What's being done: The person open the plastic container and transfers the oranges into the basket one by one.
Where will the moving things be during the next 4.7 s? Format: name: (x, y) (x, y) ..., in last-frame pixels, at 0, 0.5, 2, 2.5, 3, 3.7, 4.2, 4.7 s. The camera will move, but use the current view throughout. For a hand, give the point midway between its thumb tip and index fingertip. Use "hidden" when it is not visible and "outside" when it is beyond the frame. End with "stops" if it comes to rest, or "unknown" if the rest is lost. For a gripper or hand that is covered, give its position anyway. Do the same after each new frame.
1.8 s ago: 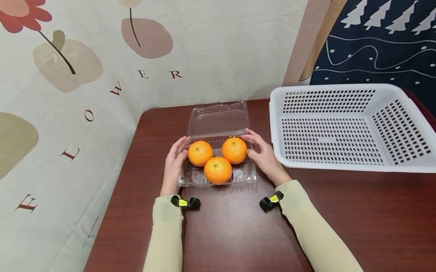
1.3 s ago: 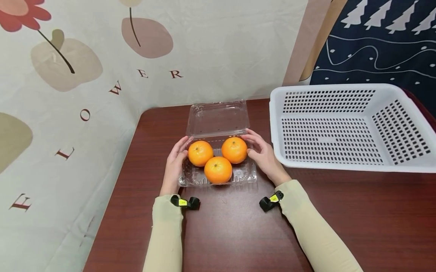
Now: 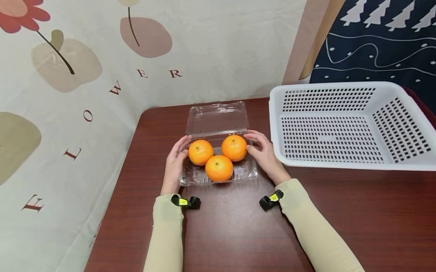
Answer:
right hand: (240, 141) (244, 142) (234, 153) (232, 154) (226, 158) (223, 152) stops

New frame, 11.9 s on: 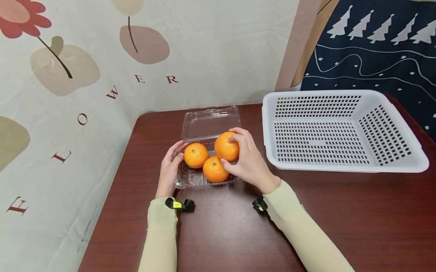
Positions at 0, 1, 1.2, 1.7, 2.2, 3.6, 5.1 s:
orange: (228, 147) (230, 143) (232, 141) (236, 140) (241, 137) (258, 128) (282, 124)
right hand: (221, 151) (224, 148) (225, 146) (229, 145) (233, 142) (253, 133) (277, 125)

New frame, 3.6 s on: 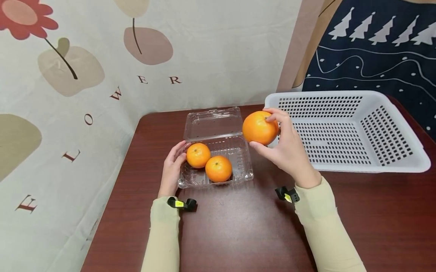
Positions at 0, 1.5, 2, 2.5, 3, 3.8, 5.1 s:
orange: (260, 128) (283, 124) (286, 117) (284, 113) (284, 110) (297, 103) (308, 100)
right hand: (255, 133) (279, 126) (283, 118) (279, 115) (279, 112) (291, 105) (301, 99)

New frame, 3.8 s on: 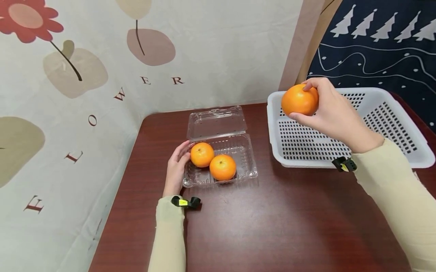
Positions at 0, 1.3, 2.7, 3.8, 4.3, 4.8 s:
orange: (300, 101) (311, 98) (329, 100) (337, 108) (341, 112) (340, 114)
right hand: (293, 103) (304, 97) (323, 97) (331, 104) (334, 108) (333, 111)

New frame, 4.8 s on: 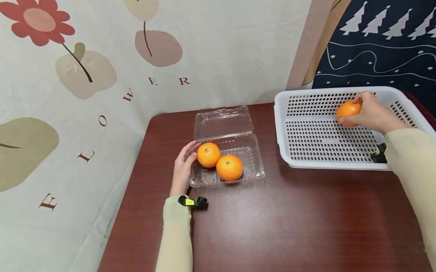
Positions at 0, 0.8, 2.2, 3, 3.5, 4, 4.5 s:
orange: (349, 114) (350, 118) (350, 120) (354, 124) stops
right hand: (342, 111) (345, 112) (344, 114) (351, 120) stops

